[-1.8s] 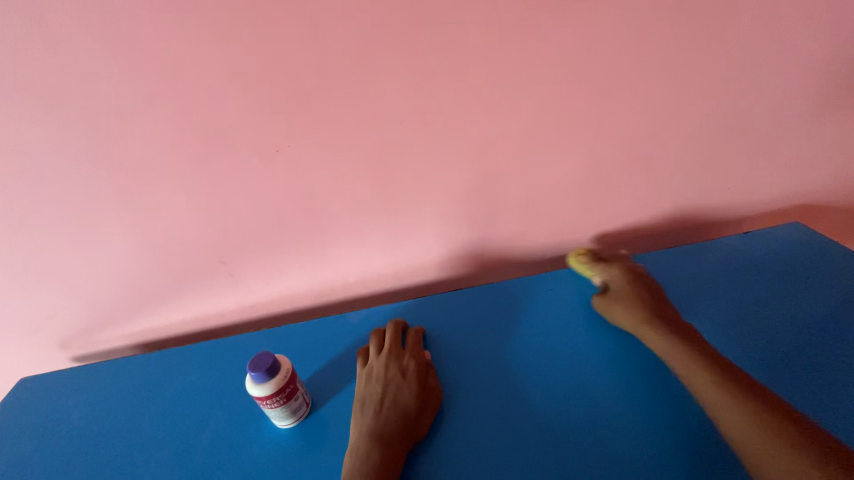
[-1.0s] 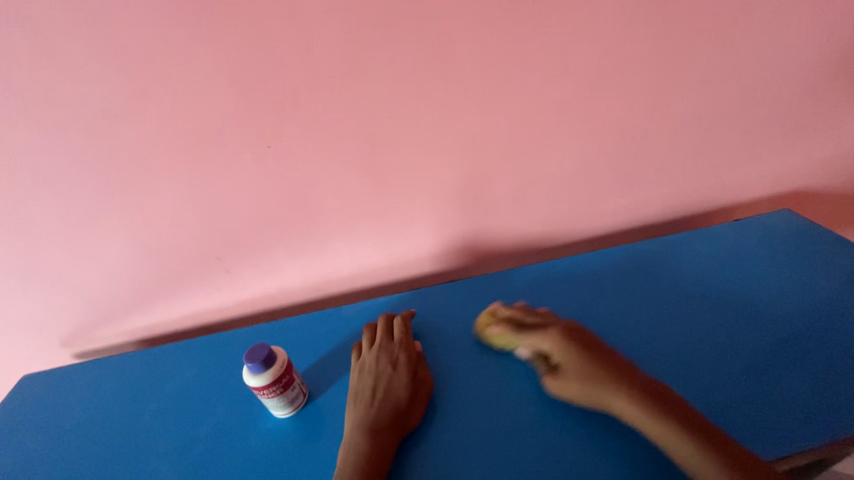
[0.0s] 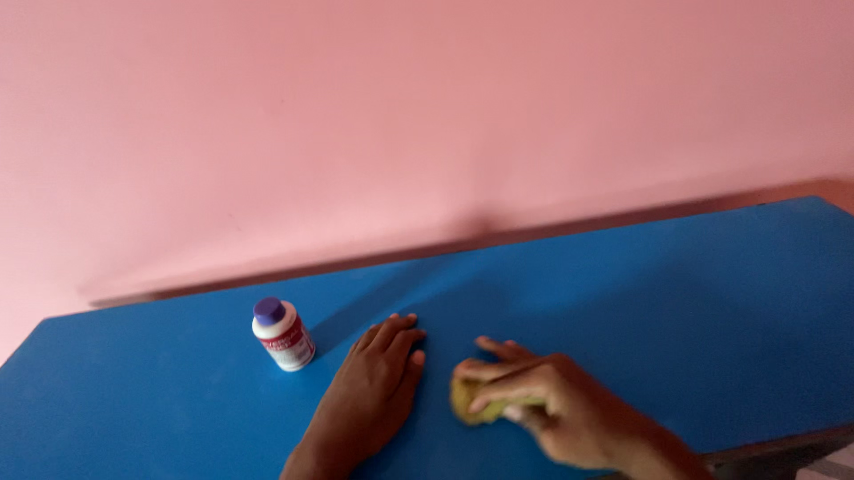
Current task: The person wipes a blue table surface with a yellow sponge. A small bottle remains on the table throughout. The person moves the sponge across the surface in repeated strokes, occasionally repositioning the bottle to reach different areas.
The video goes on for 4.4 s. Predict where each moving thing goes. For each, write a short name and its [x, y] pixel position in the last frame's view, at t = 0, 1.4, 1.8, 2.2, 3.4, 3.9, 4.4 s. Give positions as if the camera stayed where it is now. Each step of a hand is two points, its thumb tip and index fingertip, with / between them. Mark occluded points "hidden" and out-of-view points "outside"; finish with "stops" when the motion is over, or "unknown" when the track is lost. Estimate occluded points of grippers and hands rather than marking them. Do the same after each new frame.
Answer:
yellow sponge: [480, 399] [468, 454] [493, 441] [535, 320] [529, 263] [474, 295] [459, 294]
left hand: [420, 359]/[419, 336] [414, 340]/[413, 357] [412, 337]/[417, 349] [418, 337]/[414, 330] [431, 353]/[410, 318] stops
right hand: [499, 421]/[466, 408] [486, 464]/outside [512, 450]/[518, 457] [537, 347]/[521, 325] [531, 282]/[519, 260] [496, 322]/[464, 294] [470, 343]/[456, 300]

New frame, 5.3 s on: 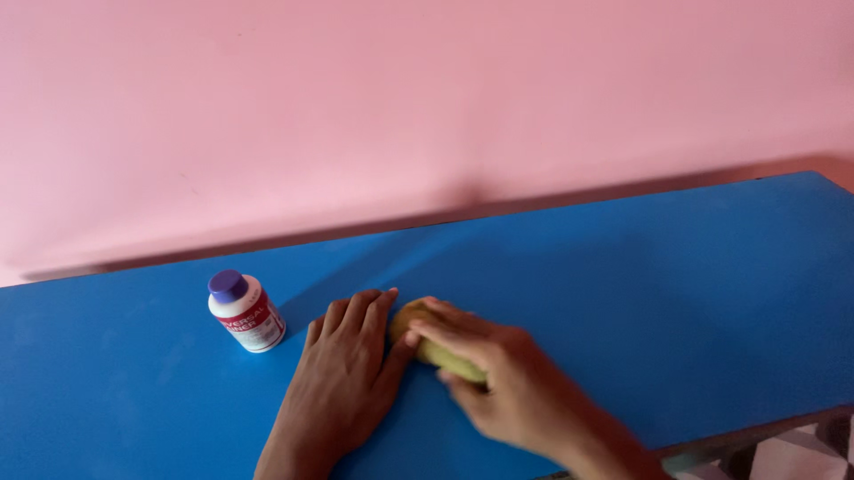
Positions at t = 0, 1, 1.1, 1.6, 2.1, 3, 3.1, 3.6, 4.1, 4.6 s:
yellow sponge: [434, 341] [541, 312] [535, 313] [510, 337] [480, 368] [572, 298] [522, 328] [617, 279] [462, 335] [423, 367]
left hand: [408, 335]/[387, 288] [413, 329]/[393, 300] [412, 329]/[393, 300] [413, 335]/[393, 303] [413, 334]/[395, 300] [416, 334]/[395, 302] [416, 334]/[395, 302] [414, 337]/[395, 303] [412, 340]/[395, 306] [420, 352]/[407, 292]
right hand: [446, 376]/[417, 320] [569, 297]/[565, 312] [557, 300]/[552, 307] [483, 400]/[472, 379] [493, 378]/[457, 350] [548, 299]/[568, 266] [507, 347]/[525, 309] [609, 295]/[612, 260] [481, 366]/[465, 323] [425, 364]/[428, 327]

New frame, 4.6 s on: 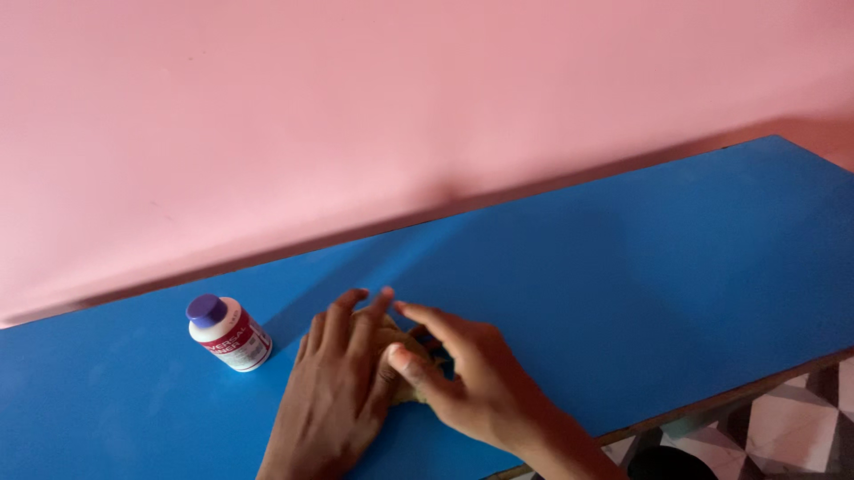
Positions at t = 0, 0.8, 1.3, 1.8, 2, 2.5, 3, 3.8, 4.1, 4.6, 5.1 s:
yellow sponge: [403, 367] [362, 298] [357, 310] [271, 326] [223, 330] [176, 343] [257, 340] [324, 272] [338, 285] [367, 286] [351, 262]
small white bottle with purple cap and red label: [229, 335] [229, 335] [229, 335] [229, 335] [229, 335] [229, 335] [229, 335] [241, 300] [311, 251] [338, 222] [200, 296]
left hand: [398, 353]/[381, 295] [385, 298]/[345, 264] [377, 343]/[372, 303] [283, 353]/[289, 318] [239, 364]/[238, 320] [196, 373]/[167, 325] [150, 377]/[97, 356] [251, 324]/[226, 269] [301, 274]/[306, 243] [364, 263]/[358, 257] [252, 297]/[195, 278]
right hand: [404, 364]/[407, 327] [455, 304]/[450, 307] [444, 322]/[445, 322] [447, 334]/[450, 336] [443, 338]/[448, 340] [421, 353]/[426, 346] [228, 389]/[233, 337] [318, 261]/[324, 223] [334, 228]/[325, 232] [378, 230]/[361, 234] [347, 247]/[348, 231]

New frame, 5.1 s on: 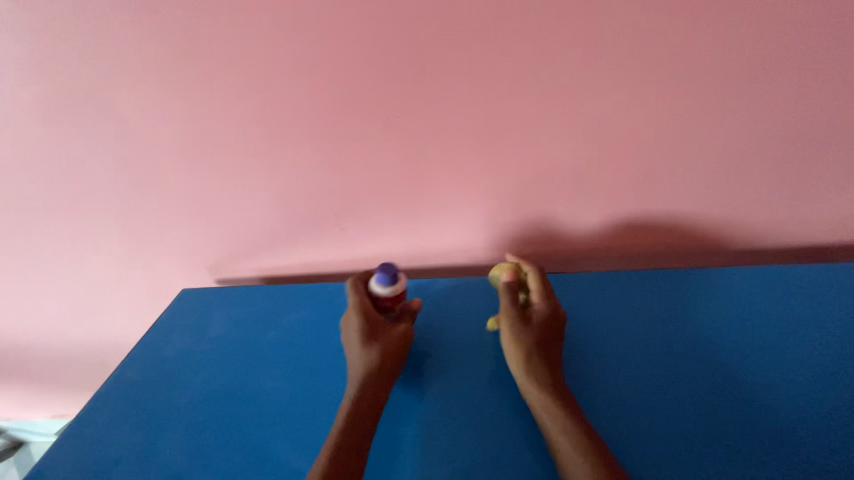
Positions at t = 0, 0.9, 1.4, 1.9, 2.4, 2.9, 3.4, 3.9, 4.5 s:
yellow sponge: [504, 287] [408, 439] [362, 442] [320, 475] [373, 457] outside outside [232, 356] [199, 336]
small white bottle with purple cap and red label: [388, 291] [325, 332] stops
left hand: [418, 300]/[381, 276] [340, 322]/[318, 290] [307, 379]/[276, 295] [250, 381]/[198, 353] [211, 382]/[189, 378] [150, 383]/[123, 372] [67, 402]/[97, 381] [95, 397]/[99, 377] [73, 398]/[91, 379]
right hand: [505, 273]/[504, 260] [461, 459]/[405, 427] [391, 471]/[362, 424] outside/[309, 470] outside/[350, 448] outside outside [263, 376]/[219, 331] [235, 352]/[182, 318]

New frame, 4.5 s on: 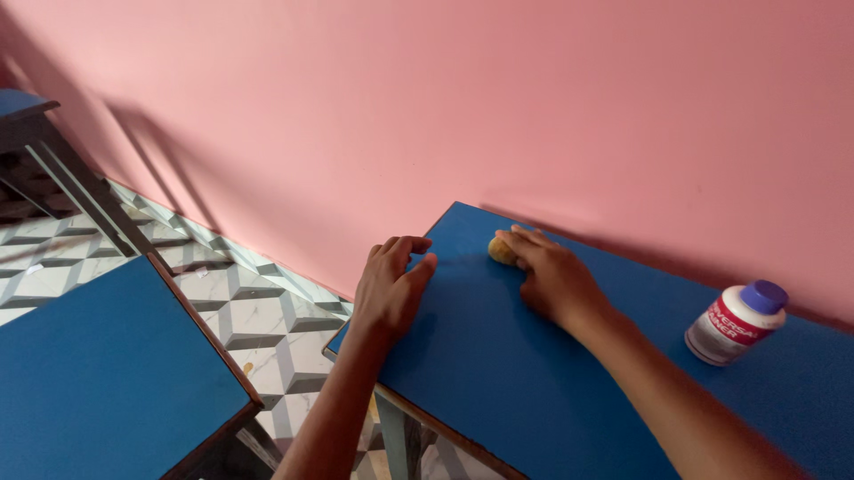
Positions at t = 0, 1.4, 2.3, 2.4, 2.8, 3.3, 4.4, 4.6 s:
yellow sponge: [506, 249] [565, 250] [744, 321] [760, 329] outside outside outside outside
left hand: [428, 260]/[422, 249] [470, 265]/[444, 259] [484, 273]/[460, 292] [503, 272]/[457, 286] [719, 319]/[653, 276] [839, 348]/[763, 292] outside outside
right hand: [532, 277]/[497, 228] [582, 278]/[561, 228] [755, 353]/[764, 298] [771, 361]/[781, 307] outside outside outside outside

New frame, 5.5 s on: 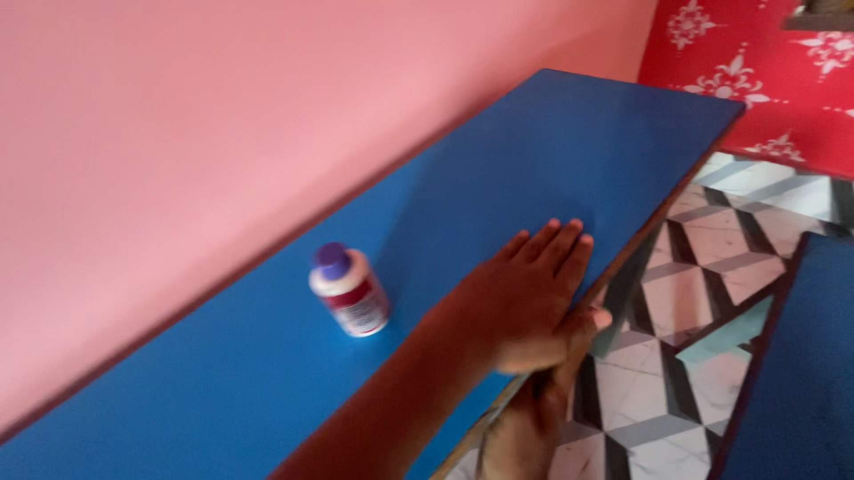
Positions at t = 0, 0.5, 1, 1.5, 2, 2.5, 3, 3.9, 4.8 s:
left hand: [602, 316]/[582, 236] [672, 268]/[658, 198] [752, 202]/[744, 168] [804, 225]/[762, 205] [515, 358]/[516, 296] [293, 445]/[302, 375] outside unknown
right hand: [537, 337]/[578, 295] [694, 209]/[674, 183] [643, 277]/[665, 239] [713, 216]/[681, 213] [522, 309]/[542, 277] [364, 374]/[409, 325] outside outside outside

